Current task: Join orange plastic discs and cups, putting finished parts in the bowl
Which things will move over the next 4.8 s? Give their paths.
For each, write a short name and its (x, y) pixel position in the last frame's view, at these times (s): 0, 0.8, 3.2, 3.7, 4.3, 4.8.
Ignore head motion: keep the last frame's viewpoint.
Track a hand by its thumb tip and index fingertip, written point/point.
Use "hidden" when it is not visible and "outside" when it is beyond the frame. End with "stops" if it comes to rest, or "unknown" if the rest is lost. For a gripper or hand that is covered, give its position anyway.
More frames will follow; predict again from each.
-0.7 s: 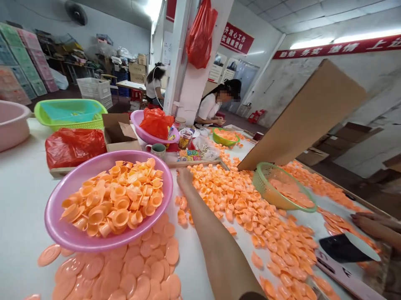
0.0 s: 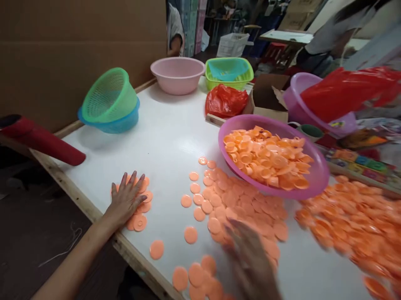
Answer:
orange plastic cup: hidden hidden hidden hidden (308, 247) (291, 247)
left hand: (141, 192)/(142, 176) (146, 216)/(147, 205) unknown
right hand: (233, 247)/(229, 227) (162, 277)/(157, 268) outside (385, 254)/(381, 252) (311, 253)/(307, 242) (287, 244)/(285, 243)

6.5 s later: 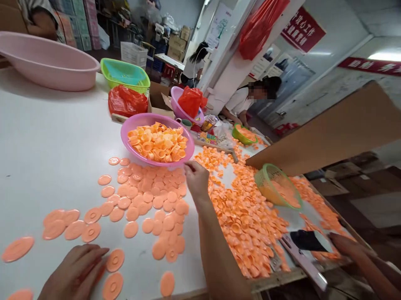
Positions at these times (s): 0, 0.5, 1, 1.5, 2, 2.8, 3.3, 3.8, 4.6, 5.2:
orange plastic cup: hidden (178, 202) (119, 245) (120, 237) (153, 168) hidden hidden hidden hidden hidden
orange plastic disc: (115, 260) (115, 256) (118, 246) (121, 238) (153, 168) hidden hidden hidden hidden hidden
orange plastic cup: hidden hidden hidden hidden hidden (121, 241) (112, 235) (110, 235) hidden hidden
orange plastic disc: (91, 232) (91, 232) (91, 232) (91, 232) (90, 228) (111, 242) (114, 237) (111, 237) hidden hidden
orange plastic cup: hidden hidden hidden hidden hidden hidden hidden hidden (199, 222) (107, 239)
orange plastic disc: (93, 215) (93, 215) (93, 215) (93, 215) (93, 215) (93, 215) (93, 215) (93, 215) (99, 228) (105, 240)
left hand: (102, 259)/(105, 250) (108, 256)/(114, 253) (114, 247)/(119, 248) (119, 240)/(114, 254) (87, 240)/(87, 236) (105, 247)/(110, 242) (103, 239)/(106, 242) (103, 236)/(108, 239) unknown
right hand: (186, 166)/(183, 164) (179, 203)/(177, 202) (126, 241)/(126, 249) (125, 240)/(125, 248) (162, 172)/(162, 173) (128, 234)/(126, 238) (116, 237)/(114, 243) (114, 239)/(113, 243) (204, 222)/(203, 222) (116, 235)/(112, 240)

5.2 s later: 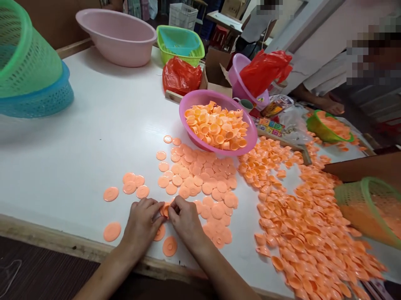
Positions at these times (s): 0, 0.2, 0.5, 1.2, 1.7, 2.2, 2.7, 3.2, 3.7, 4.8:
orange plastic cup: hidden hidden hidden hidden (248, 230) (166, 218) (168, 215) hidden hidden hidden
orange plastic disc: (159, 232) (159, 232) (159, 232) (158, 233) (165, 219) (165, 218) (168, 215) hidden hidden hidden
orange plastic cup: hidden hidden hidden hidden hidden hidden hidden hidden (265, 255) (172, 219)
orange plastic disc: (170, 247) (170, 247) (170, 247) (170, 247) (170, 247) (170, 247) (170, 247) (172, 247) (171, 223) (171, 220)
left hand: (164, 213)/(166, 206) (164, 209)/(166, 207) (163, 206)/(162, 213) (157, 233)/(159, 223) (164, 222)/(167, 213) (163, 219)/(167, 215) (164, 213)/(166, 218) (167, 238)/(169, 236) (170, 224)/(172, 213) (169, 221)/(166, 228)
right hand: (173, 209)/(171, 213) (174, 208)/(173, 214) (169, 207)/(171, 215) (263, 183)/(259, 186) (247, 231)/(245, 237) (170, 220)/(163, 225) (168, 220)/(165, 225) (238, 149)/(235, 143) (268, 259)/(263, 251) (175, 222)/(176, 229)

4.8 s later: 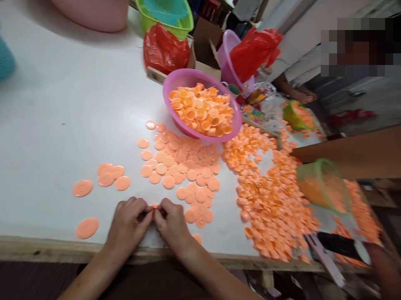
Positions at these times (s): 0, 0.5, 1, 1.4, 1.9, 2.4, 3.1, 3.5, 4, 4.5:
orange plastic cup: (155, 208) (198, 140) hidden hidden hidden hidden hidden hidden hidden hidden
orange plastic disc: (154, 208) (196, 139) hidden hidden hidden hidden hidden hidden hidden hidden
orange plastic cup: hidden hidden (244, 205) (196, 208) (161, 212) (145, 213) (143, 209) (143, 209) (149, 223) (166, 216)
orange plastic disc: hidden (124, 228) (141, 216) (141, 219) (141, 214) (142, 214) (142, 210) (143, 209) (149, 225) (167, 217)
left hand: (152, 210)/(149, 217) (131, 216)/(127, 210) (147, 216)/(147, 206) (134, 221)/(141, 214) (139, 217)/(144, 210) (140, 213)/(143, 214) (139, 210)/(139, 215) (142, 211)/(139, 214) (151, 231)/(151, 213) (166, 220)/(169, 206)
right hand: (157, 210)/(158, 216) (202, 138)/(202, 142) (250, 206)/(250, 207) (202, 209)/(197, 211) (167, 212)/(164, 207) (149, 212)/(150, 215) (147, 212)/(147, 217) (147, 212)/(147, 215) (154, 230)/(153, 222) (169, 216)/(166, 218)

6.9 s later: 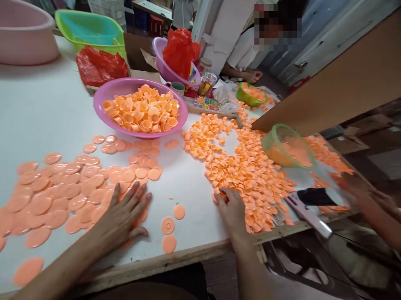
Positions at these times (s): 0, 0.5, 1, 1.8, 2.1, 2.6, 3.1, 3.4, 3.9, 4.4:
orange plastic cup: (216, 198) (180, 210) (163, 218) (162, 218) (158, 219) (158, 221) hidden hidden hidden hidden
orange plastic disc: (168, 225) (160, 219) (159, 222) (162, 218) (155, 219) (158, 217) hidden hidden hidden hidden
left hand: (147, 230)/(151, 197) (154, 223)/(160, 216) (159, 218)/(158, 220) (156, 215)/(160, 223) (149, 211)/(156, 209) (155, 220)/(162, 216) (158, 176)/(162, 164) (142, 180)/(145, 171) (156, 168)/(162, 160) (155, 166)/(157, 172)
right hand: (217, 193)/(217, 191) (184, 211)/(180, 211) (167, 221)/(159, 224) (167, 224)/(161, 231) (161, 225)/(154, 227) (163, 219)/(158, 213) (166, 105)/(167, 99) (179, 135)/(176, 129) (166, 160)/(164, 154) (185, 159)/(185, 161)

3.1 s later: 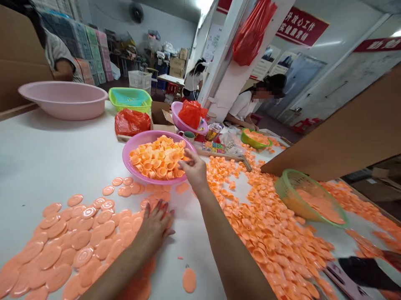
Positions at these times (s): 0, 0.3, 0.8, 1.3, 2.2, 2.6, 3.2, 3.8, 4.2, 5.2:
left hand: (169, 226)/(173, 212) (152, 230)/(156, 219) (166, 216)/(173, 207) (166, 214)/(168, 220) (168, 209)/(168, 214) (134, 231)/(138, 209) (140, 215)/(143, 213) (134, 199)/(140, 199) (116, 190)/(120, 188) (122, 186)/(124, 188)
right hand: (183, 160)/(183, 154) (191, 183)/(188, 176) (177, 206)/(176, 199) (196, 208)/(197, 210) (184, 230)/(181, 237) (161, 237)/(161, 236) (156, 219)/(155, 220) (141, 188)/(141, 185) (147, 190)/(147, 192) (135, 187)/(134, 191)

